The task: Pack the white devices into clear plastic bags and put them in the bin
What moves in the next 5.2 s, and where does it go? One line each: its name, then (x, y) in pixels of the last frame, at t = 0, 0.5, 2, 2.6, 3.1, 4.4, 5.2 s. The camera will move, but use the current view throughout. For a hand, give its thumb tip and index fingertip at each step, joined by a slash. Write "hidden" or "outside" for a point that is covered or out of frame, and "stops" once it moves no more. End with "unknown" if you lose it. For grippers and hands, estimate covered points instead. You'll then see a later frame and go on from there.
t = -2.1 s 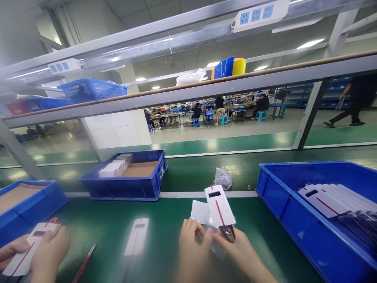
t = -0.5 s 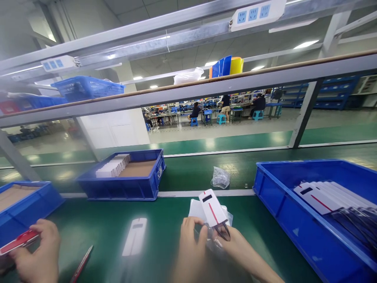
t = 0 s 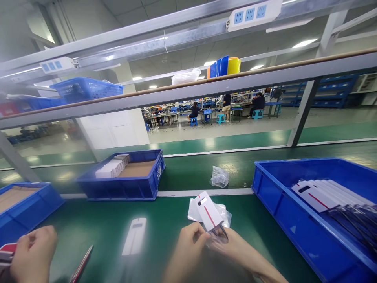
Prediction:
white device with red stripe and black cable: (208, 211) (210, 210) (224, 233) (223, 237) (223, 239) stops
clear plastic bag: (211, 240) (211, 239) (197, 242) (196, 245) (195, 246) (193, 248) (194, 245)
left hand: (206, 231)/(203, 243) (204, 235)/(203, 242) (191, 227)/(185, 233) (192, 229)/(186, 235) (194, 228)/(187, 236) (195, 231)/(188, 238) (195, 233)/(190, 238)
right hand: (210, 241)/(210, 239) (212, 239)/(217, 240) (238, 243)/(241, 247) (240, 245)/(242, 249) (239, 246)/(245, 251) (241, 247)/(251, 252) (239, 246)/(251, 250)

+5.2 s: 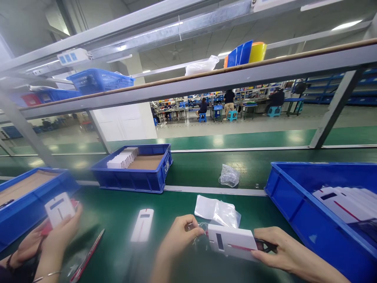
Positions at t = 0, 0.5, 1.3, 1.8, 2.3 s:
white device with red stripe and black cable: (232, 242) (230, 240) (228, 238) (223, 227) (205, 226)
clear plastic bag: (201, 242) (200, 236) (180, 221) (194, 217) (185, 209)
left hand: (203, 230)/(197, 235) (204, 229)/(209, 224) (215, 252)/(213, 220) (234, 255)/(221, 209) (187, 234)/(187, 215)
right hand: (250, 249)/(263, 255) (246, 251)/(252, 255) (244, 243)/(253, 256) (233, 237)/(242, 254) (220, 250)/(220, 264)

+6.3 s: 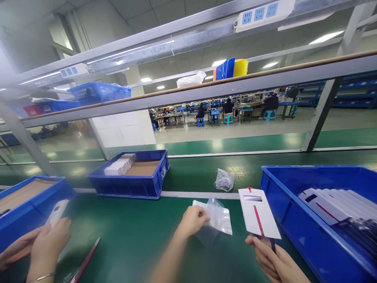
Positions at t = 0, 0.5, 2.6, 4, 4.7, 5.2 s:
white device with red stripe and black cable: (258, 213) (239, 196) (235, 193) (205, 212) (208, 215) (210, 219)
clear plastic bag: (210, 222) (204, 217) (183, 231) stops
clear plastic bag: hidden hidden (191, 239) (188, 243) (187, 262) (191, 256)
left hand: (208, 218)/(207, 222) (202, 200)/(199, 201) (184, 222)/(185, 224) (184, 238)/(185, 249) (187, 244)/(187, 257) (191, 250)/(191, 256)
right hand: (252, 234)/(251, 246) (229, 207)/(233, 216) (219, 205)/(211, 212) (194, 246)/(198, 251) (189, 259)/(196, 265) (190, 254)/(195, 260)

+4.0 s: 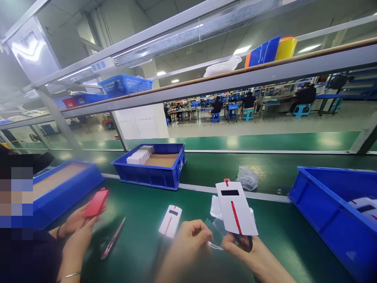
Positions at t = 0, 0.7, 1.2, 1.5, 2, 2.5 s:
white device with red stripe and black cable: (235, 208) (237, 212) (239, 216) (229, 224) (238, 211) (233, 208)
clear plastic bag: (216, 237) (216, 254) (220, 249) (224, 250) (230, 253) (237, 253)
left hand: (212, 230)/(211, 241) (216, 237)/(215, 249) (221, 243)/(220, 249) (220, 243)/(220, 252) (173, 229)/(171, 236) (204, 227)/(202, 215)
right hand: (223, 240)/(227, 245) (218, 251)/(225, 258) (217, 247)/(222, 253) (221, 252)/(219, 253) (224, 246)/(226, 246) (225, 238)/(228, 247)

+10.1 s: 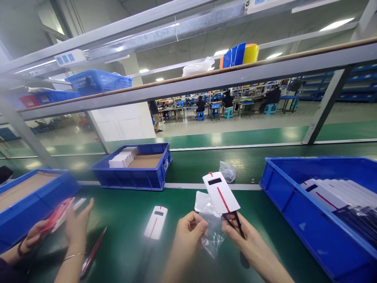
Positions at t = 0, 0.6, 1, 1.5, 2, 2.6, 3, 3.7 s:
white device with red stripe and black cable: (220, 193) (211, 193) (215, 197) (218, 202) (210, 200) (201, 213) (205, 212) (235, 213)
clear plastic bag: (213, 238) (216, 249) (213, 249) (216, 245) (221, 248) (229, 251) (215, 248) (213, 248)
left hand: (209, 219)/(204, 228) (212, 233)/(207, 240) (213, 235)/(206, 243) (211, 244)/(209, 254) (168, 224)/(164, 228) (217, 252)/(217, 238) (215, 250)/(213, 252) (206, 248)/(198, 250)
right hand: (224, 221)/(220, 216) (216, 228)/(217, 223) (213, 237)/(214, 218) (220, 230)/(215, 217) (216, 232)/(211, 224) (217, 250)/(210, 236) (217, 241)/(212, 233) (255, 231)/(249, 235)

